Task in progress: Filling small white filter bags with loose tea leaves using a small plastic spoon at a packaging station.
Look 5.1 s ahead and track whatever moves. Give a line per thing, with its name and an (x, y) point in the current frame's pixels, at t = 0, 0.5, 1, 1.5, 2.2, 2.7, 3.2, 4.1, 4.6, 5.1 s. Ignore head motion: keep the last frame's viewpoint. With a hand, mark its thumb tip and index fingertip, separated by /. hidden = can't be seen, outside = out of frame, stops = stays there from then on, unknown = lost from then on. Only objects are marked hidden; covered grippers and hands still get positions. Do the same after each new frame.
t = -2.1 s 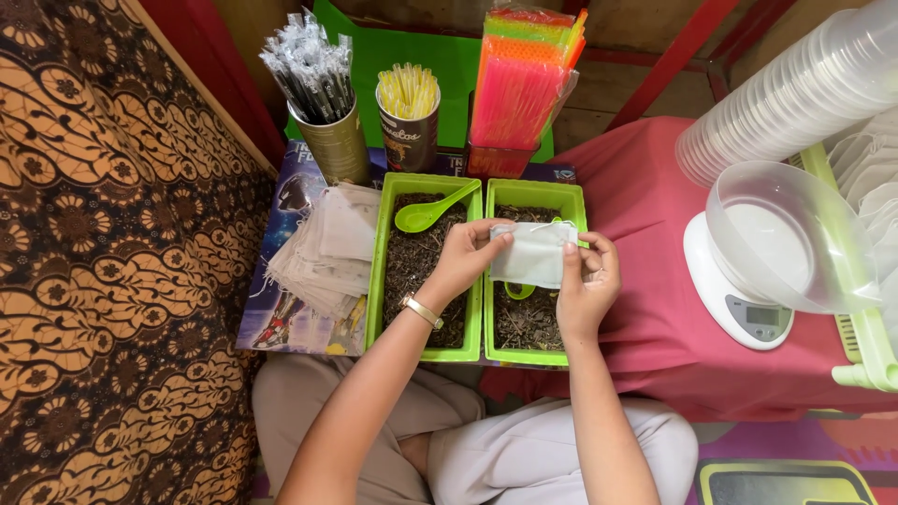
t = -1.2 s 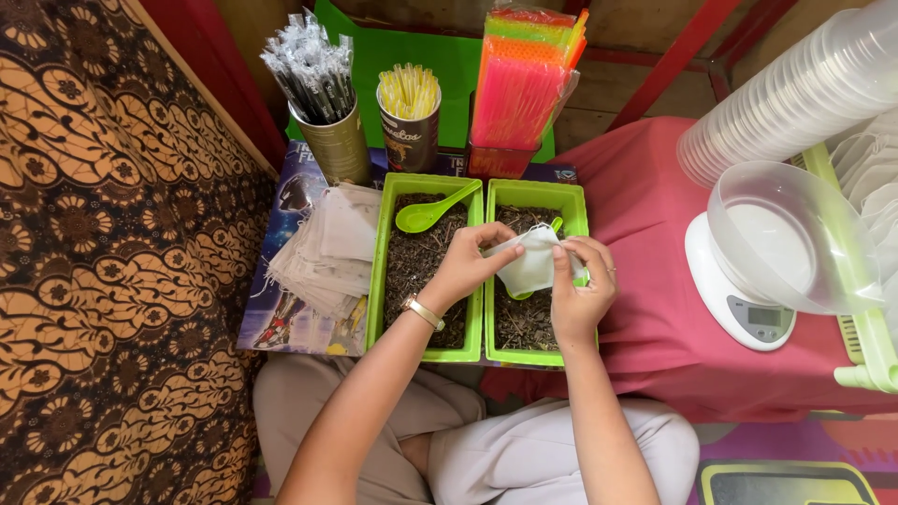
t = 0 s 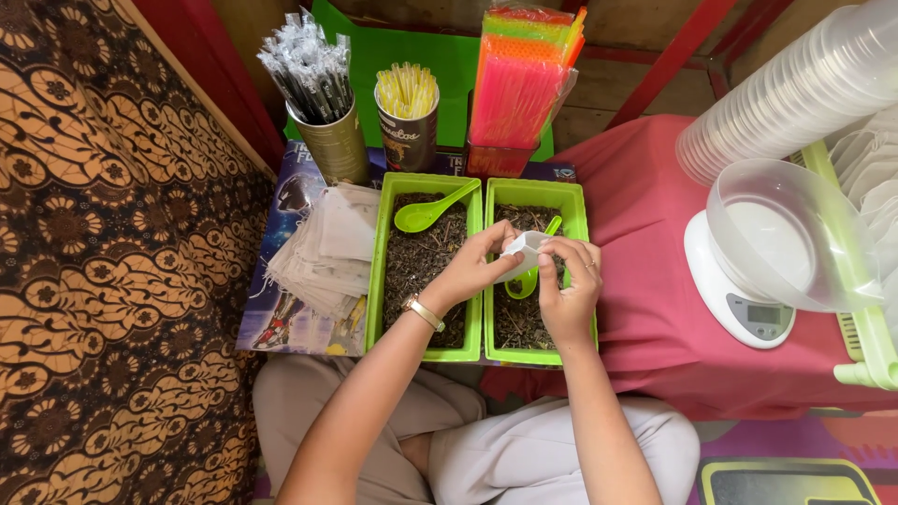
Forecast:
small white filter bag: (522, 255) (518, 263) (515, 264) (512, 253) (504, 258) (504, 257) (500, 248) stops
green plastic spoon: (528, 278) (528, 278) (528, 278) (528, 278) (528, 278) (528, 278) (528, 278) (521, 275) (529, 257) (519, 248)
left hand: (519, 256)/(508, 255) (521, 288)/(542, 240) (513, 260)/(526, 232) (488, 240)/(508, 220) (508, 263)/(524, 232) (503, 261)/(525, 228) (488, 251)/(511, 220) (477, 254)/(503, 222) stops
right hand: (540, 250)/(536, 250) (534, 267)/(532, 265) (529, 267)/(522, 271) (521, 265)/(522, 260) (516, 271)/(501, 273) (518, 261)/(508, 245) (544, 272)/(529, 248) (537, 267)/(547, 222) (549, 250)/(542, 241) (537, 249)/(526, 249)

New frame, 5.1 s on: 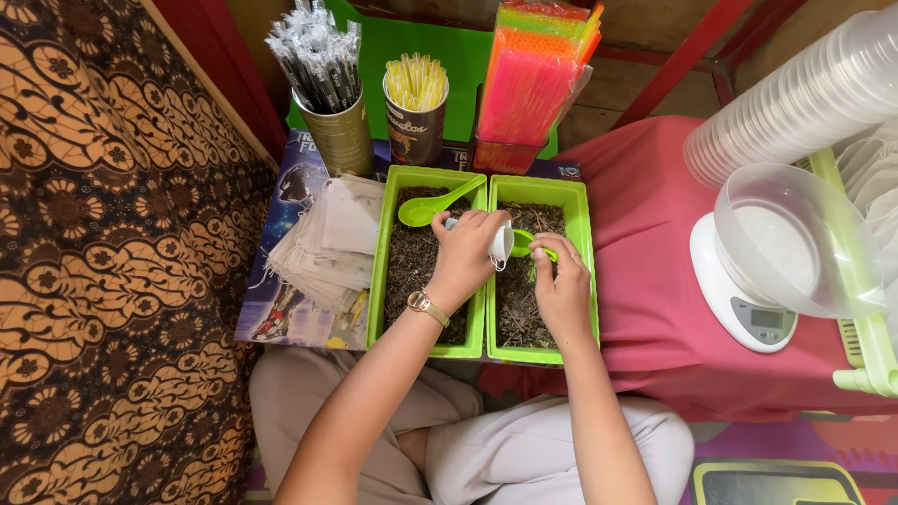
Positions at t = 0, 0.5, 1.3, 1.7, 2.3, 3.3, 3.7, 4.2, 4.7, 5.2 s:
green plastic spoon: (528, 245) (539, 244) (532, 236) (521, 276) (535, 280) (554, 250) (546, 245) (547, 237) (529, 270) (519, 283)
left hand: (482, 251)/(509, 219) (481, 252)/(510, 220) (485, 248)/(505, 210) (491, 244)/(501, 207) (491, 246)/(500, 207) (501, 266)/(526, 217) (498, 260)/(520, 209) (519, 250)/(515, 206) (497, 238)/(502, 216) (501, 241)/(511, 221)
right hand: (543, 247)/(531, 247) (556, 246)/(544, 248) (544, 249)/(535, 234) (531, 252)/(524, 245) (555, 248)/(546, 245) (583, 260)/(579, 257) (566, 274)/(562, 265) (574, 281)/(570, 269) (556, 247)/(552, 228) (534, 259)/(554, 223)

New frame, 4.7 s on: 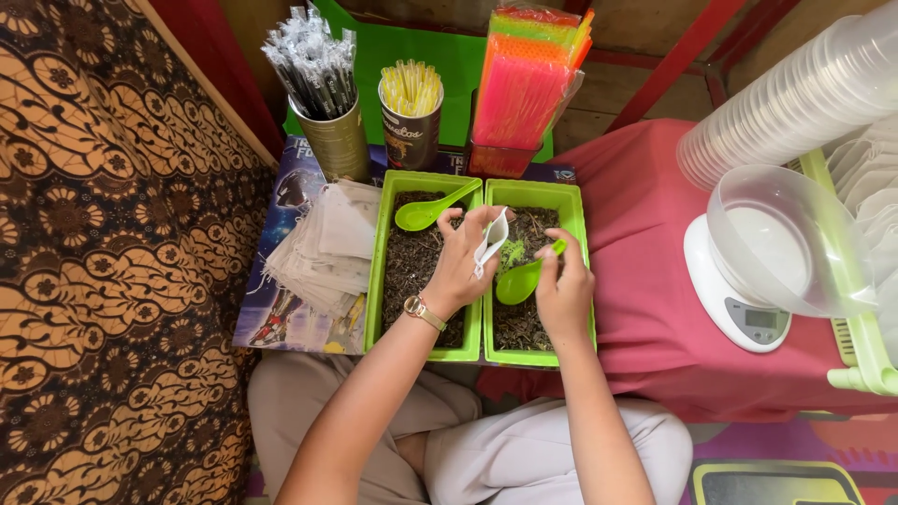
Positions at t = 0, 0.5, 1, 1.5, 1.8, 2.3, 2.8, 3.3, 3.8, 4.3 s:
small white filter bag: (492, 240) (499, 250) (505, 253) (530, 229) (530, 222) (513, 235) (514, 236) (539, 232) (542, 246) (541, 244)
left hand: (495, 243)/(499, 222) (498, 246)/(508, 227) (500, 248)/(510, 221) (522, 262)/(510, 260) (517, 256)/(511, 254) (528, 260)/(521, 250) (535, 258)/(498, 274) (514, 257)/(522, 250) (513, 250)/(525, 252) (521, 252)/(516, 255)
right hand: (554, 252)/(549, 233) (531, 263)/(552, 228) (529, 259)/(518, 256) (557, 252)/(550, 245) (546, 257)/(550, 241) (540, 256)/(548, 240) (540, 258)/(545, 243) (549, 258)/(549, 242) (536, 253)/(539, 254) (538, 254)/(534, 249)

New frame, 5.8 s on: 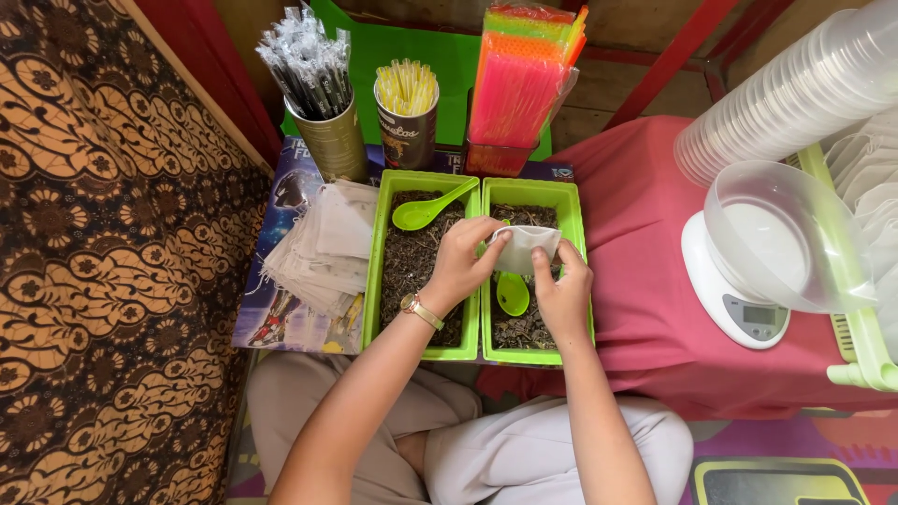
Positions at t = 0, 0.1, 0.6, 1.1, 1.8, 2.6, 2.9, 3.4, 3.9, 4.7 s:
small white filter bag: (525, 248) (525, 243) (538, 239) (533, 228) (532, 232) (540, 230) (542, 226) (528, 237) (515, 238) (520, 231)
left hand: (506, 232)/(512, 231) (500, 226)/(512, 227) (516, 250)/(520, 237) (504, 236)/(515, 226) (521, 252)/(508, 262) (503, 238)/(509, 213) (511, 237)/(510, 207) (496, 235)/(505, 233) (511, 246)/(510, 244) (513, 246)/(508, 248)

